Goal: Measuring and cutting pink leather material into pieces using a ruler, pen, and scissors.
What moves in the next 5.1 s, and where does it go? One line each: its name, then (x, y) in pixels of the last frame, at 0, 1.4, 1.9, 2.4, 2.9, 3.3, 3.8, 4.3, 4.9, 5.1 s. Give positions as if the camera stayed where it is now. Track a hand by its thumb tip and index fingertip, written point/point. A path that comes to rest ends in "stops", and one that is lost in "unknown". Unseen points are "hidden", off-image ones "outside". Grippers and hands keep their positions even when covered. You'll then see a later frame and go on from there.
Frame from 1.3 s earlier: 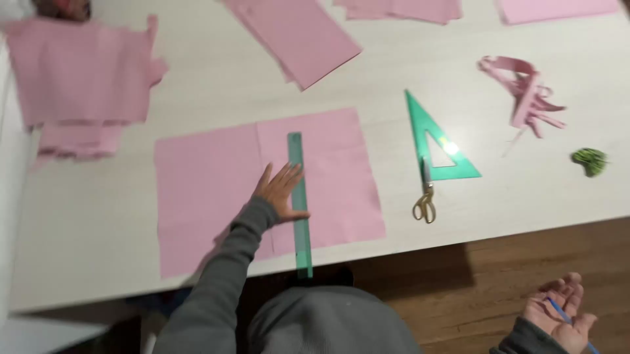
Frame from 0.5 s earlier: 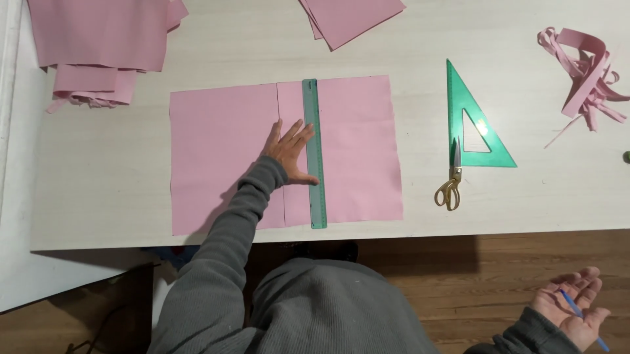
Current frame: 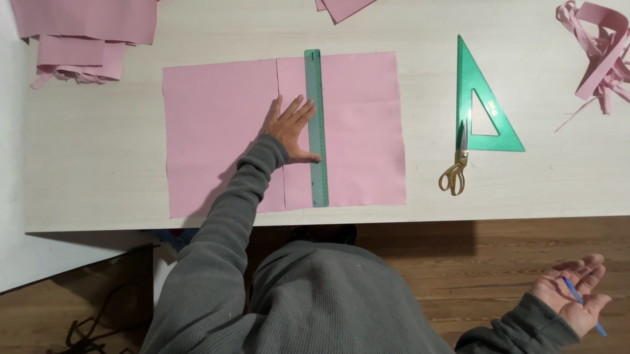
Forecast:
blue pen: (584, 306) (568, 286) (525, 234) (510, 222) (508, 221) (508, 217) (448, 167) (335, 66) (327, 80) (331, 134)
right hand: (613, 301)/(605, 270) (597, 283)/(587, 250) (554, 229)/(530, 208) (544, 214)/(517, 200) (542, 217)/(516, 202) (540, 214)/(516, 196) (459, 161)/(453, 172) (333, 66)/(336, 67) (328, 83)/(332, 83) (331, 141)/(335, 139)

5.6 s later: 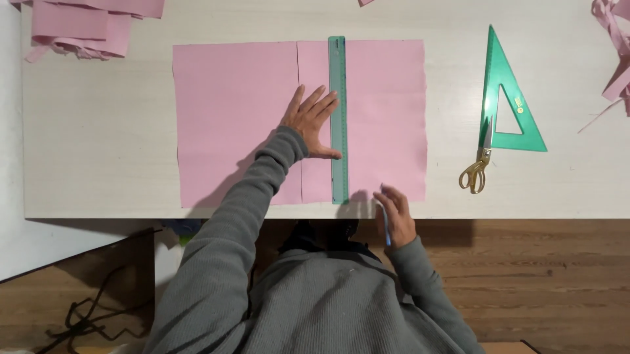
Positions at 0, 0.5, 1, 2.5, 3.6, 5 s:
green straight ruler: (339, 120) (260, 140) (237, 139) stops
blue pen: (386, 224) (387, 231) (457, 174) stops
gold-handled scissors: (482, 157) (482, 157) (482, 157) (390, 256) (368, 233) (369, 230)
pink leather sheet with wavy edge: (363, 122) (363, 122) (363, 122) (363, 122) (376, 126) (378, 126)
left hand: (339, 160)/(335, 100) (269, 174)/(255, 115) (320, 189)/(303, 154) (331, 210)/(321, 205) (359, 202)/(358, 200) (360, 206)/(360, 201)
right hand: (381, 207)/(377, 193) (383, 207)/(378, 192) (466, 178)/(460, 166) (407, 263)/(390, 282) (372, 240)/(366, 257) (368, 242)/(366, 255)

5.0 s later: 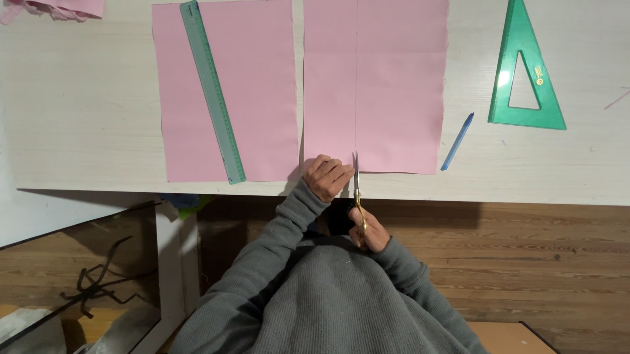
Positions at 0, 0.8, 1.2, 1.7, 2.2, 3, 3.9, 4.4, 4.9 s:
gold-handled scissors: (358, 197) (357, 196) (358, 196) (358, 197) (357, 199) (358, 184) (354, 156) (354, 143) (356, 127)
pink leather sheet with wavy edge: (374, 84) (365, 92) (365, 97) (367, 101) (369, 105) (370, 102) stops
left hand: (349, 172)/(350, 167) (350, 192)/(348, 179) (348, 192)/(348, 184) (347, 195)/(346, 188) (353, 208)/(352, 193) (361, 206)/(355, 193) (360, 213)/(359, 193) (360, 210)/(358, 195) (356, 211)/(345, 207)
right hand: (356, 209)/(353, 222) (361, 208)/(350, 222) (354, 213)/(346, 219) (356, 211)/(347, 220) (356, 212)/(351, 224) (357, 197)/(345, 206) (355, 167)/(351, 184) (356, 154)/(347, 173) (356, 139)/(350, 159)

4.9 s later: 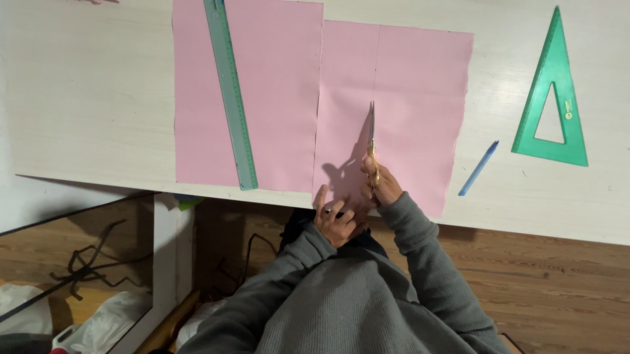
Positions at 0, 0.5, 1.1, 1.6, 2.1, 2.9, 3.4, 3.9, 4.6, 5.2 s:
green straight ruler: (231, 92) (231, 92) (231, 92) (231, 92) (231, 92) (231, 92) (231, 92) (231, 92) (235, 97) (182, 74)
gold-handled scissors: (371, 146) (373, 129) (374, 112) (375, 95) (376, 82) (404, 38) (452, 91) (469, 110) stops
wide pink leather sheet: (247, 95) (247, 95) (247, 95) (247, 95) (247, 95) (247, 95) (247, 95) (247, 95) (247, 95) (269, 97)
pink leather sheet with wavy edge: (391, 120) (390, 121) (390, 121) (389, 120) (390, 122) (434, 127) stops
narrow pink leather strip: hidden hidden hidden hidden hidden (348, 122) (352, 123) (365, 141) (303, 140) (314, 98)
left hand: (360, 227)/(348, 223) (365, 228)/(356, 214) (362, 230)/(357, 216) (364, 228)/(361, 210) (363, 230)/(361, 212) (361, 226)/(360, 214) (341, 206)/(349, 195) (366, 215)/(367, 205) (248, 140)/(223, 108) (196, 126)/(173, 118)
right hand: (370, 157)/(360, 175) (371, 139)/(366, 159) (374, 121)/(370, 144) (374, 106)/(366, 130) (375, 90)/(369, 118) (399, 51)/(388, 74) (445, 112)/(457, 105) (411, 136)/(396, 125) (318, 149)/(340, 100) (308, 141)/(355, 119)

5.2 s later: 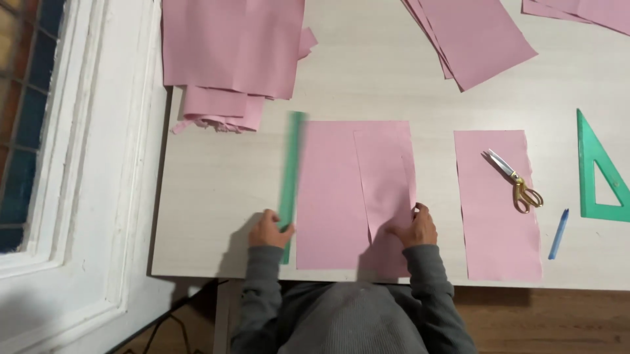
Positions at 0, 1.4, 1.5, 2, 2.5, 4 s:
green straight ruler: (290, 187) (261, 192) stops
wide pink leather sheet: (352, 195) outside outside (479, 29) (464, 37) (464, 37)
narrow pink leather strip: (385, 192) outside outside (410, 12) (465, 23) (465, 21)
left hand: (294, 224)/(277, 220) (420, 122)/(410, 113) (424, 121)/(413, 114) (402, 103)/(388, 96) (421, 47)/(405, 42) (431, 60)/(425, 44)
right hand: (386, 226)/(421, 203) outside outside (437, 62)/(434, 47) (481, 22)/(477, 13) (462, 57)/(462, 42)

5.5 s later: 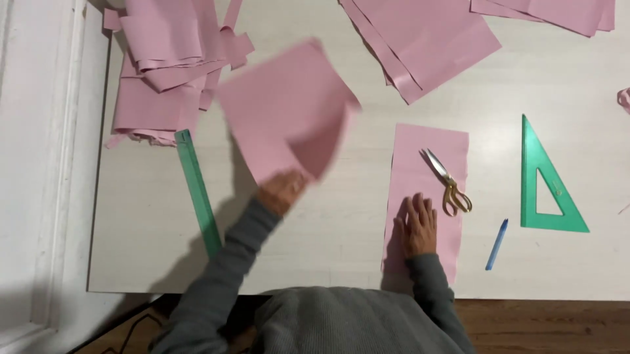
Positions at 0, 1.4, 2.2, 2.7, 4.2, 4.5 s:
creased pink leather sheet with notched corner: (285, 113) (323, 195) (322, 196) (318, 200) (252, 151) (252, 151)
left hand: (295, 184)/(301, 178) (281, 263)/(293, 250) (275, 248)/(286, 240) (243, 199)/(239, 191) unknown
right hand: (397, 221)/(410, 199) (402, 226)/(402, 204) (405, 229)/(403, 208) (356, 242)/(366, 216) (441, 194)/(444, 189) (529, 204)/(542, 202)

